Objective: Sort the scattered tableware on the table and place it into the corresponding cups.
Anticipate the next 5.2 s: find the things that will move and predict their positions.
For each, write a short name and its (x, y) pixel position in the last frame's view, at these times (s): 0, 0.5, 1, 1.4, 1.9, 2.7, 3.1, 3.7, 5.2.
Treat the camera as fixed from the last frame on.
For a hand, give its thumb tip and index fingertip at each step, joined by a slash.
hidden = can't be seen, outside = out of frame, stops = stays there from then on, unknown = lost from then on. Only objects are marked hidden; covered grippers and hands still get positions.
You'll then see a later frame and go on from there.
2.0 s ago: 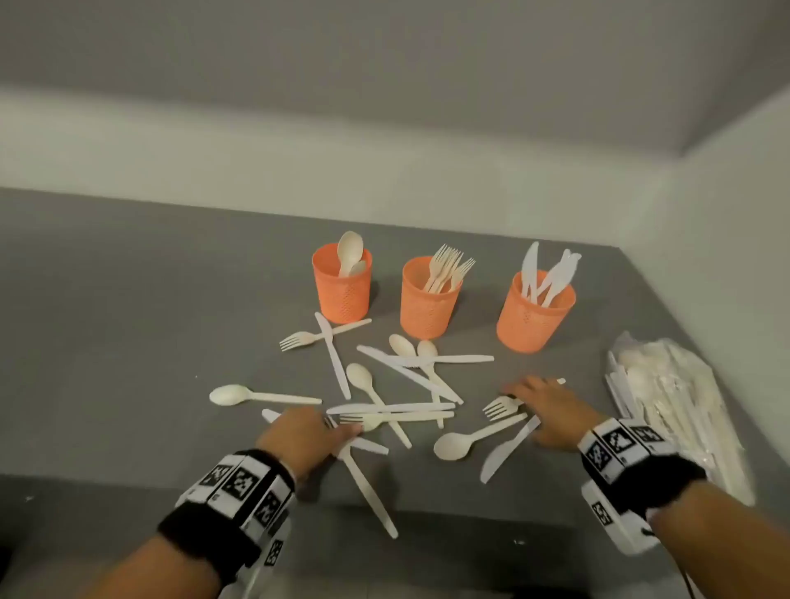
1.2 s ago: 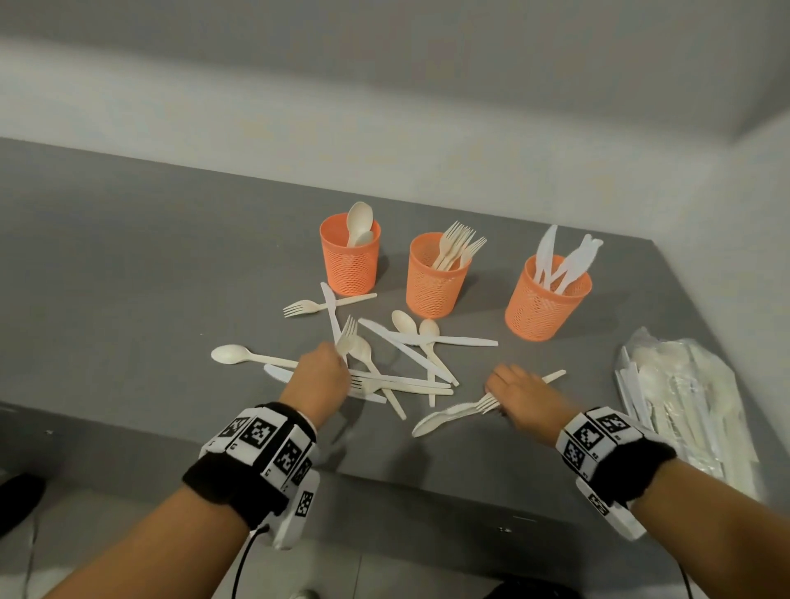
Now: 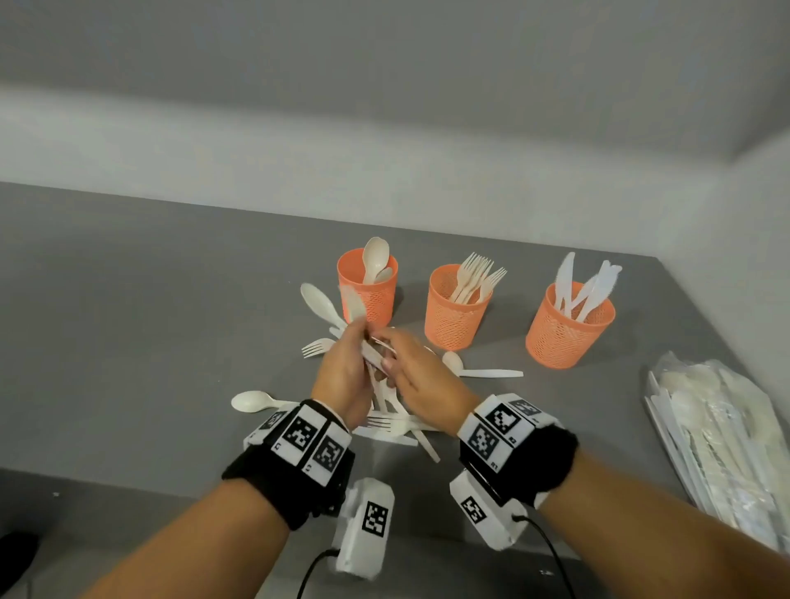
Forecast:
cream plastic fork: (368, 352) (357, 347) (317, 347) (312, 359) (311, 374) (374, 344) hidden hidden hidden
small bunch of plastic spoon, fork and knife: (352, 336) (352, 346) (312, 351) (308, 363) (306, 378) (372, 350) (397, 338) hidden hidden
bunch of mixed plastic cutlery: (417, 398) (417, 398) (425, 402) (425, 401) (437, 406) (455, 342) (442, 340) (424, 301) (420, 294)
left hand: (369, 316)/(390, 331) (364, 310)/(378, 327) (340, 322)/(333, 335) (329, 332)/(332, 343) (329, 350)/(331, 357) (402, 320)/(398, 335) (450, 327)/(451, 339) (446, 278)/(453, 279) (463, 278)/(474, 281)
right hand: (385, 353)/(367, 326) (382, 284)/(374, 303) (448, 385)/(447, 371) (420, 386)/(424, 378) (445, 430)/(449, 420) (429, 344)/(426, 357) (397, 357)/(410, 374) (429, 323)/(422, 301) (461, 336)/(464, 310)

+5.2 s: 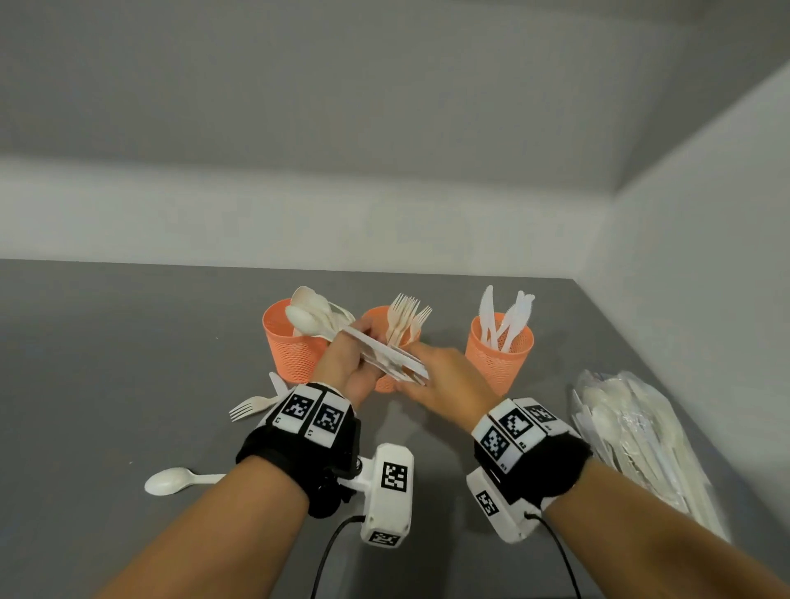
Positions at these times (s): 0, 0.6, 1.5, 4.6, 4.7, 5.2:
white plastic knife: (280, 387) (280, 387) (280, 387) (280, 387) (280, 387) (262, 420)
bunch of mixed plastic cutlery: (352, 340) (319, 327) (380, 365) hidden hidden hidden
few white plastic knives: (389, 356) (429, 362) (506, 317) (506, 317) (506, 317) hidden
left hand: (385, 323)/(392, 327) (338, 305)/(340, 315) (399, 350)/(415, 342) unknown
right hand: (387, 382)/(391, 354) (439, 381)/(443, 393) (458, 288)/(460, 267) unknown

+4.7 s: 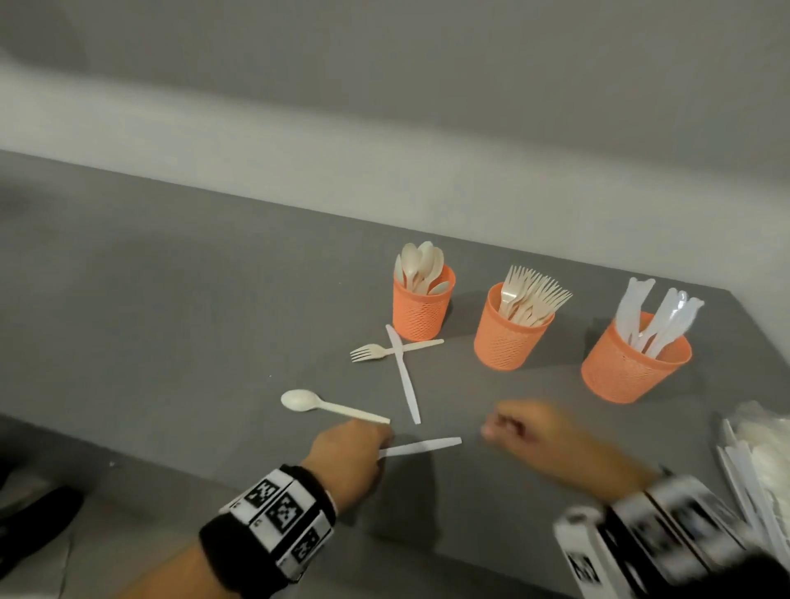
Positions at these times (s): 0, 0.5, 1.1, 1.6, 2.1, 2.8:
cream plastic spoon: (333, 406) (333, 406) (333, 406) (376, 369) (421, 340) (514, 342)
cream plastic fork: (396, 348) (396, 348) (374, 361) (385, 375) (423, 345) (505, 356)
white plastic knife: (404, 373) (395, 368) (365, 352) (382, 373) (488, 322) (764, 215)
white plastic knife: hidden (373, 454) (341, 411) (333, 405) (425, 365) hidden

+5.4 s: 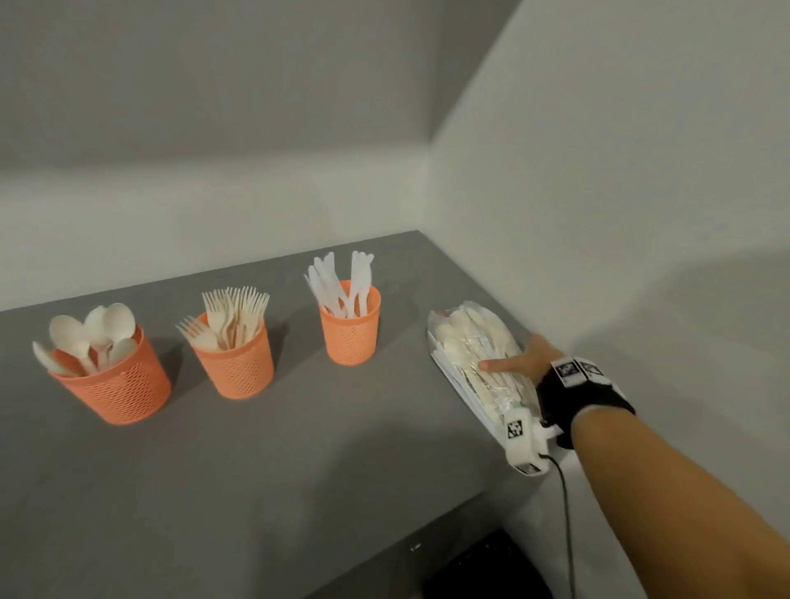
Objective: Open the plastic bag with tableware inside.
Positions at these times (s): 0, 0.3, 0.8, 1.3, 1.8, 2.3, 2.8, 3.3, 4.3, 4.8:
clear zip bag of cutlery: hidden hidden hidden hidden (222, 504) (204, 509) (235, 476) (208, 480) (180, 480) (206, 481)

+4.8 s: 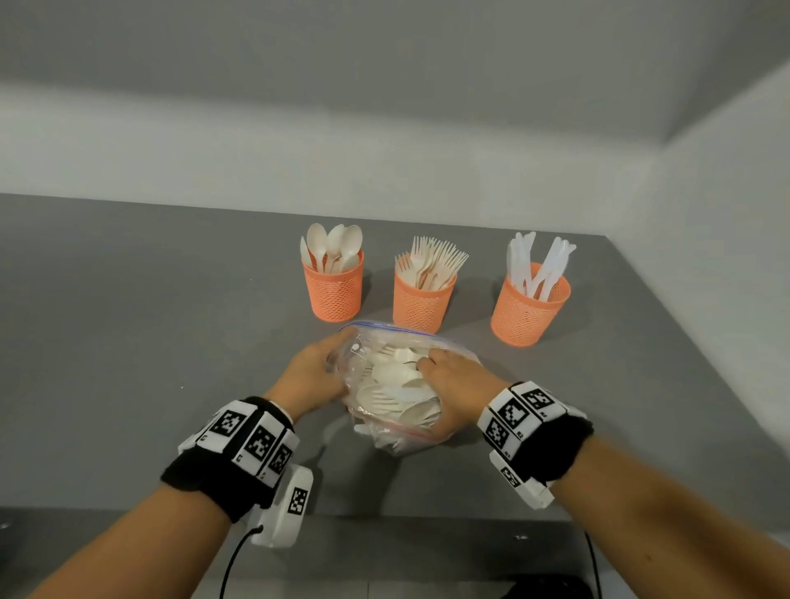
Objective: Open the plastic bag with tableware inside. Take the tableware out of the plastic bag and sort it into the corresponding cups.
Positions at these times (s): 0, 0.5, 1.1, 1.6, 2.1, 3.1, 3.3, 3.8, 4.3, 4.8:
clear zip bag of cutlery: (397, 385) (392, 389) (395, 403) (402, 398) (425, 413) stops
large handful of plastic cutlery: (397, 380) (397, 384) (415, 361) (464, 321) (519, 299) (438, 288) (433, 284) (438, 296) (435, 294) (429, 289)
small bunch of white plastic knives: hidden hidden hidden hidden hidden (505, 278) (518, 275) (483, 289) (501, 289) (509, 296)
left hand: (348, 381)/(356, 324) (331, 360)/(347, 309) (328, 365)/(364, 345) (447, 442)/(431, 329) (502, 368)/(462, 288) (481, 291)/(480, 288) (470, 300)/(468, 288) (459, 312)/(472, 285) (442, 267)/(479, 280) (458, 297)/(465, 299)
right hand: (409, 430)/(416, 371) (408, 431)/(413, 394) (410, 399)/(409, 372) (435, 337)/(431, 322) (486, 292)/(489, 293) (508, 252)/(498, 263) (464, 242)/(463, 252) (443, 274)/(442, 286) (453, 266)/(444, 269) (464, 257)/(454, 250)

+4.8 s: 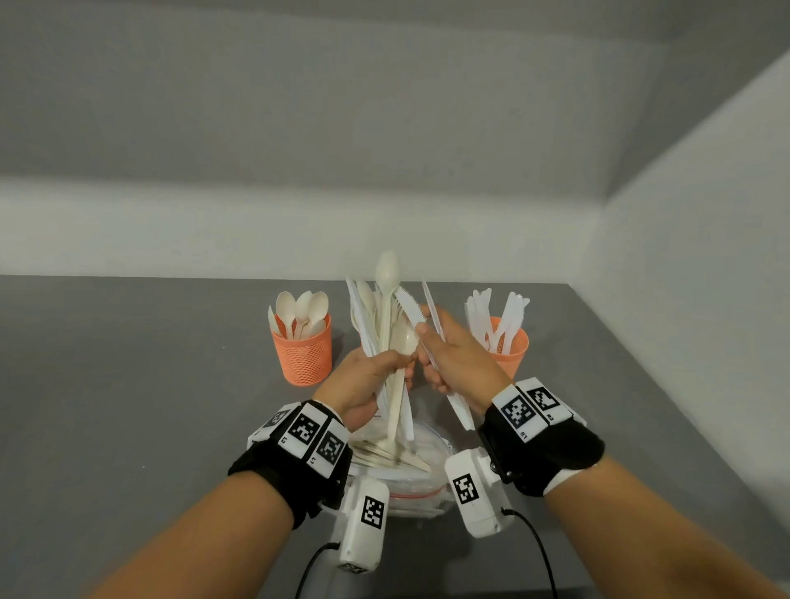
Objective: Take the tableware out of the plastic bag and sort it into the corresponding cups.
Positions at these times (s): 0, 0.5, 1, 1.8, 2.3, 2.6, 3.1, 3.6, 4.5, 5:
large handful of plastic cutlery: (385, 352) (367, 337) (371, 337) (394, 341) (397, 338) (402, 340) (391, 335) (359, 330) (371, 341) (359, 330)
small bunch of white plastic knives: (442, 361) (440, 376) (446, 373) (528, 265) (512, 302) (501, 313) stops
cream plastic spoon: hidden hidden hidden (527, 235) (501, 284) (508, 286) (421, 317) (377, 310) hidden hidden
pair of white plastic knives: hidden hidden hidden (379, 338) (382, 336) (386, 334) (374, 332) (349, 319) (395, 346) (518, 284)
left hand: (413, 358)/(419, 360) (398, 342)/(407, 335) (404, 342)/(414, 331) (422, 336)/(424, 336) (427, 334)/(430, 336) (434, 334)/(430, 335) (418, 325)/(423, 317) (386, 330)/(388, 323) (385, 319)/(403, 326) (391, 325)/(389, 321)
right hand: (414, 320)/(406, 314) (402, 379)/(394, 372) (419, 348)/(409, 363) (520, 267)/(516, 263) (493, 297)/(493, 292) (497, 270)/(496, 271) (417, 292)/(421, 281) (372, 293)/(376, 281) (392, 309)/(375, 304) (529, 256)/(523, 245)

